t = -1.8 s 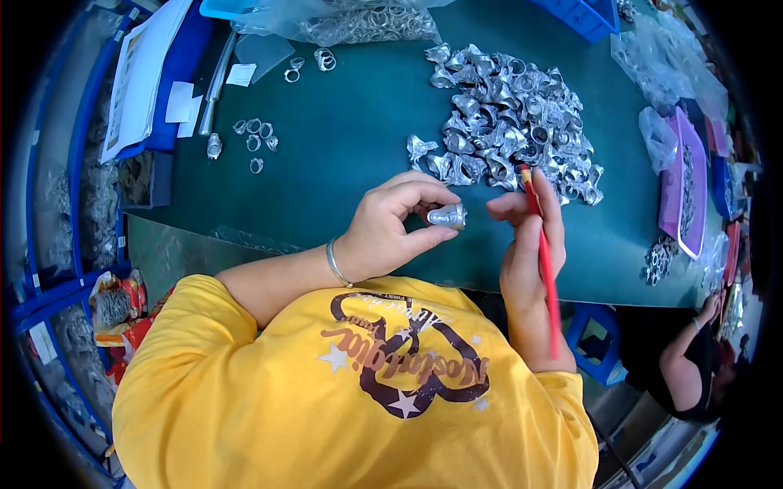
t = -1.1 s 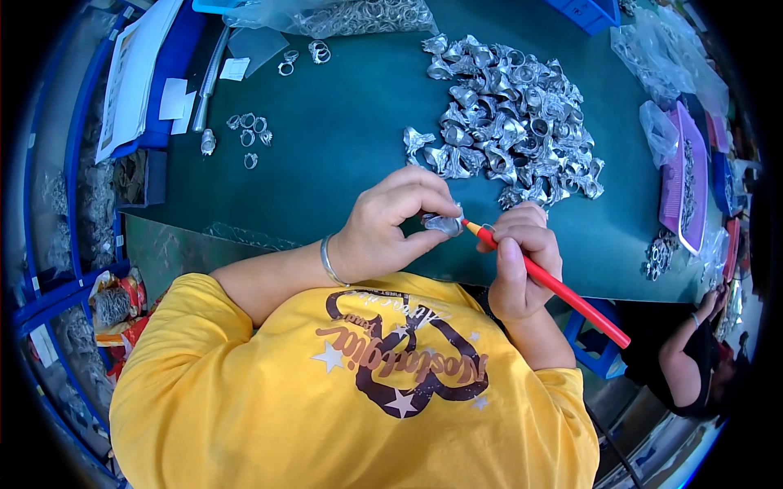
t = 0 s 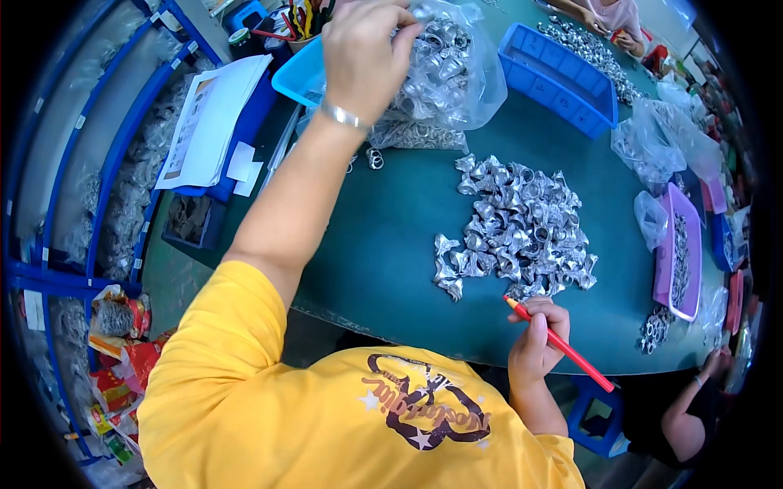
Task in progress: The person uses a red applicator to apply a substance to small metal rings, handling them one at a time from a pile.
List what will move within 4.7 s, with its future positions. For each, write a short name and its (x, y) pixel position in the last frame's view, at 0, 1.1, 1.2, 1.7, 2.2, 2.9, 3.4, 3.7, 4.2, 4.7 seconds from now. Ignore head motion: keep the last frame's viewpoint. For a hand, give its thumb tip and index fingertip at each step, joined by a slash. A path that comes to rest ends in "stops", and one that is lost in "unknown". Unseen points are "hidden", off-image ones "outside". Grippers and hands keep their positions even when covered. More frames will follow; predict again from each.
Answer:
red applicator pencil: (559, 342) (541, 333) (544, 345) (537, 356) (533, 355) (538, 354) (532, 332) (530, 331) (544, 339) (530, 328)
chunky silver ring: (445, 244) (465, 299) (467, 301) (467, 303) (466, 310) (465, 304) (481, 297) (475, 303) hidden hidden
left hand: (411, 27)/(408, 19) (461, 320)/(467, 289) (460, 318)/(468, 290) (459, 314)/(464, 295) (456, 311)/(464, 305) (458, 313)/(461, 292) (458, 288)/(464, 290) (471, 307)/(485, 294) (455, 62)/(454, 40) (458, 220)/(454, 223)
right hand: (538, 317)/(532, 311) (513, 309)/(517, 294) (517, 313)/(524, 307) (498, 323)/(507, 325) (493, 321)/(502, 323) (508, 328)/(506, 327) (496, 301)/(510, 297) (495, 299)/(505, 294) (515, 302)/(525, 299) (500, 294)/(513, 290)

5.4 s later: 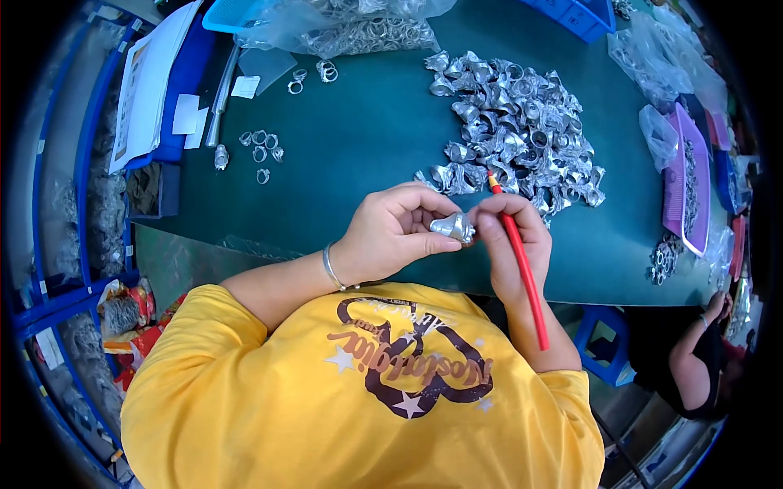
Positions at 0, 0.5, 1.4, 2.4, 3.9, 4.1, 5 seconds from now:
red applicator pencil: (524, 259) (546, 309) (556, 271) (532, 263) (551, 269) (551, 298) (552, 301)
chunky silver ring: (442, 86) (442, 86) (442, 86) (442, 86) (444, 231) (445, 234) (447, 249)
left hand: (451, 248)/(458, 210) (448, 243)/(453, 216) (453, 238)/(452, 216) outside (450, 250)/(458, 216) (445, 250)/(456, 221) (447, 256)/(464, 236)
right hand: (479, 218)/(484, 201) (493, 263)/(509, 262) (516, 221)/(509, 212) (497, 227)/(516, 213) (508, 230)/(508, 206) (502, 260)/(511, 259) (510, 267)/(515, 263)

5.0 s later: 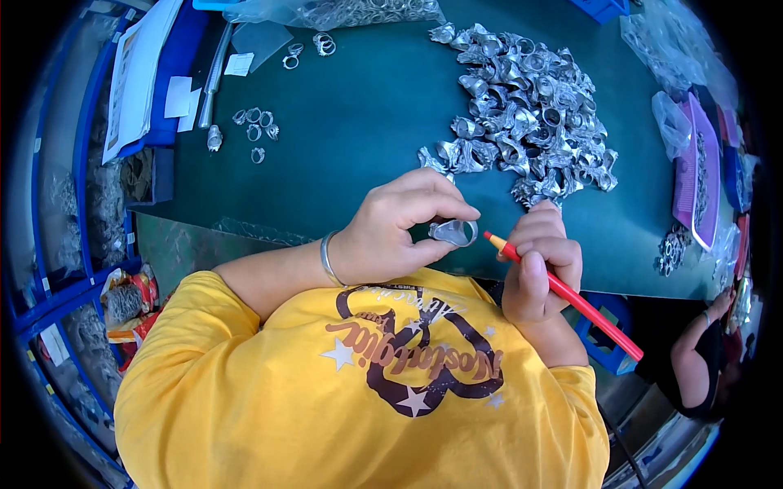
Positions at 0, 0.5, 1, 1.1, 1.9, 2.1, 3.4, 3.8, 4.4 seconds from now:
red applicator pencil: (565, 292) (559, 287) (560, 283) (560, 284) (564, 263) (569, 263) (569, 271) (514, 253) (526, 258)
chunky silver ring: (454, 232) (450, 236) (448, 237) (447, 239) (453, 203) (453, 191) hidden hidden hidden
chunky silver ring: (465, 127) (465, 127) (465, 127) (465, 127) (465, 127) (465, 127) (465, 131) (467, 195) (467, 204)
left hand: (453, 239)/(472, 217) (450, 238)/(471, 221) (448, 239)/(467, 224) (448, 239)/(467, 224) (451, 227)/(462, 186) (448, 209)/(458, 173) (477, 143)/(468, 122) (466, 211)/(477, 180) (460, 223)/(467, 189)
right hand: (522, 253)/(527, 249) (507, 244)/(515, 245) (503, 240)/(510, 243) (502, 241)/(509, 244) (526, 220)/(519, 213) (534, 216)/(524, 206) (533, 221)/(527, 211) (478, 211)/(500, 189) (494, 216)/(517, 180)

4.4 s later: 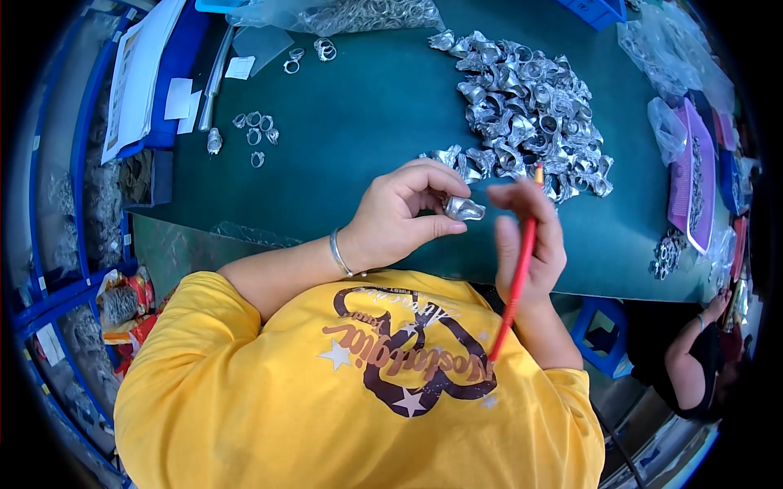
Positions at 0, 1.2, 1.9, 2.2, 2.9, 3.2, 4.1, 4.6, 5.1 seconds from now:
red applicator pencil: (522, 262) (555, 292) (548, 289) (508, 260) (533, 259) (544, 260) (523, 251) (550, 291) (545, 295)
right hand: (491, 221)/(513, 186) (520, 252)/(524, 248) (501, 239)/(505, 238) (476, 220)/(481, 210) (512, 212)/(521, 199) (525, 210)/(532, 198) (500, 203)/(508, 169) (504, 248)/(515, 245) (498, 249)/(507, 248)

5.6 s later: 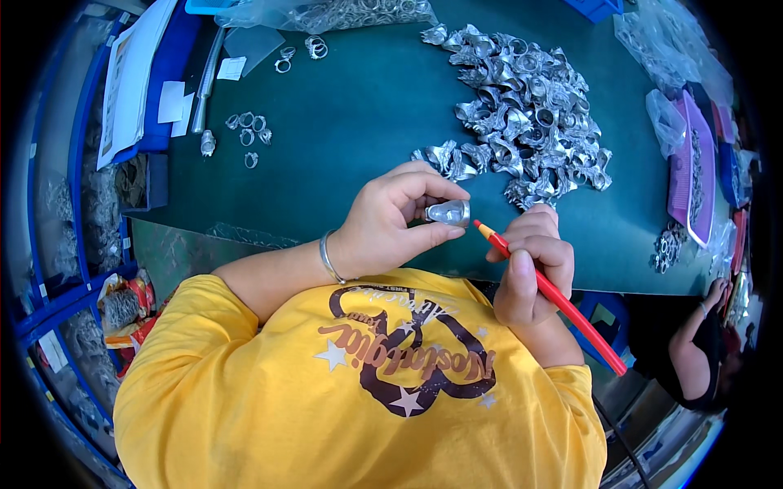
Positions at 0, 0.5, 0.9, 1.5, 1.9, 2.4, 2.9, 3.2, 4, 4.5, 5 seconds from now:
red applicator pencil: (552, 293) (554, 290) (521, 257) (519, 258) (534, 263) (536, 263) (514, 241) (490, 242) (549, 285) stops
chunky silver ring: (448, 213) (447, 216) (455, 213) (470, 201) (476, 36) hidden hidden hidden hidden hidden hidden
chunky silver ring: (433, 35) (433, 35) (433, 35) (433, 35) (433, 35) (464, 31) (437, 136) (465, 209) (447, 211) (446, 219) (447, 219)
left hand: (453, 234)/(463, 199) (448, 232)/(460, 202) (453, 222)/(465, 192) (452, 213)/(455, 195) (444, 71)/(442, 60) (453, 35)/(465, 21) (441, 153)/(429, 139) (447, 223)/(460, 196) (450, 226)/(460, 194) (454, 231)/(461, 205) (449, 228)/(461, 201)
right hand: (510, 251)/(519, 249) (505, 243)/(511, 240) (469, 222)/(491, 196) (471, 227)/(514, 204) (512, 210)/(539, 210) (517, 211)/(537, 209) (487, 202)/(508, 191) (465, 209)/(486, 196) (499, 244)/(508, 240) stops

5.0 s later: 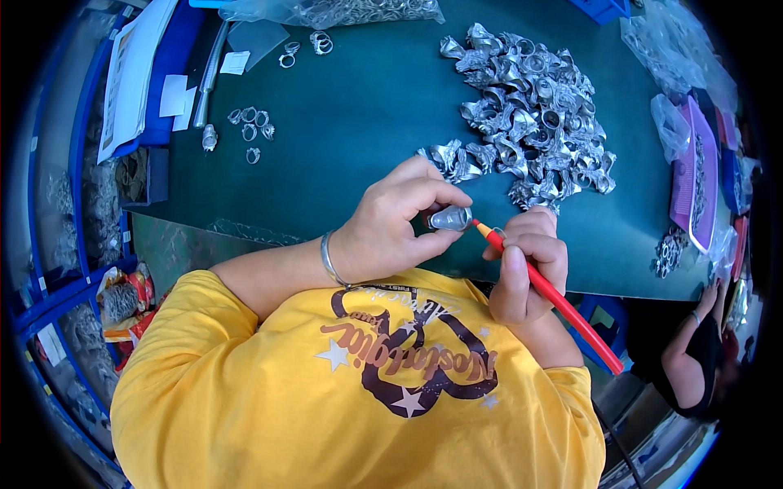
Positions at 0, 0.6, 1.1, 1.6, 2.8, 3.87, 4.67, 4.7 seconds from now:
red applicator pencil: (551, 292) (554, 292) (531, 253) (512, 247) (527, 254) (496, 249) (553, 287) (553, 287)
chunky silver ring: (450, 219) (449, 222) (458, 214) (473, 199) hidden hidden hidden hidden
chunky silver ring: (472, 112) (472, 112) (472, 112) (472, 112) (477, 112) (452, 209) (447, 213) (446, 213)
left hand: (453, 228)/(465, 201) (453, 234)/(462, 208) (458, 233)/(464, 185) (451, 216)/(456, 192) (469, 121)/(463, 109) (456, 228)/(466, 194) (452, 232)/(459, 202) (452, 232)/(459, 202)
right hand: (502, 247)/(512, 247) (503, 245)/(511, 244) (480, 223)/(503, 195) (476, 225)/(522, 187) (508, 212)/(530, 204) (474, 212)/(497, 202) (510, 245)/(513, 241) (510, 244)/(513, 240)

